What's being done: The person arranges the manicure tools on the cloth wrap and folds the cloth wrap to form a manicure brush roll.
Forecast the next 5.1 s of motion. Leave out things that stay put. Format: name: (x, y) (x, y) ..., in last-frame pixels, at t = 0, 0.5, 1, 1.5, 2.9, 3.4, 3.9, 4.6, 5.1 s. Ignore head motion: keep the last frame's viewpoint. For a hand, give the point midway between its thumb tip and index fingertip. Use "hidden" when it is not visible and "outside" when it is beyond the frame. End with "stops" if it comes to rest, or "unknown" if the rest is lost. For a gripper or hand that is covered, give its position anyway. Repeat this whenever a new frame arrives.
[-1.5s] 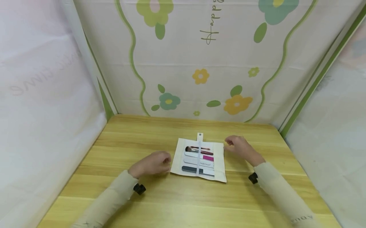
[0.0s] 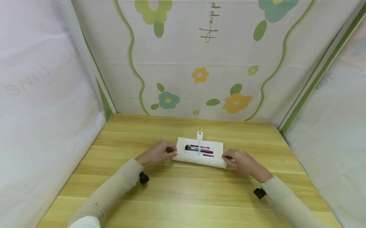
white cloth wrap with manicure tools: (200, 155) (200, 152) (200, 153) (200, 152) (201, 146) (200, 146) stops
left hand: (176, 157) (177, 152) (180, 155) (178, 159) (194, 145) stops
right hand: (224, 161) (221, 157) (221, 159) (220, 164) (218, 138) (201, 134) (201, 135) (200, 141) (199, 144)

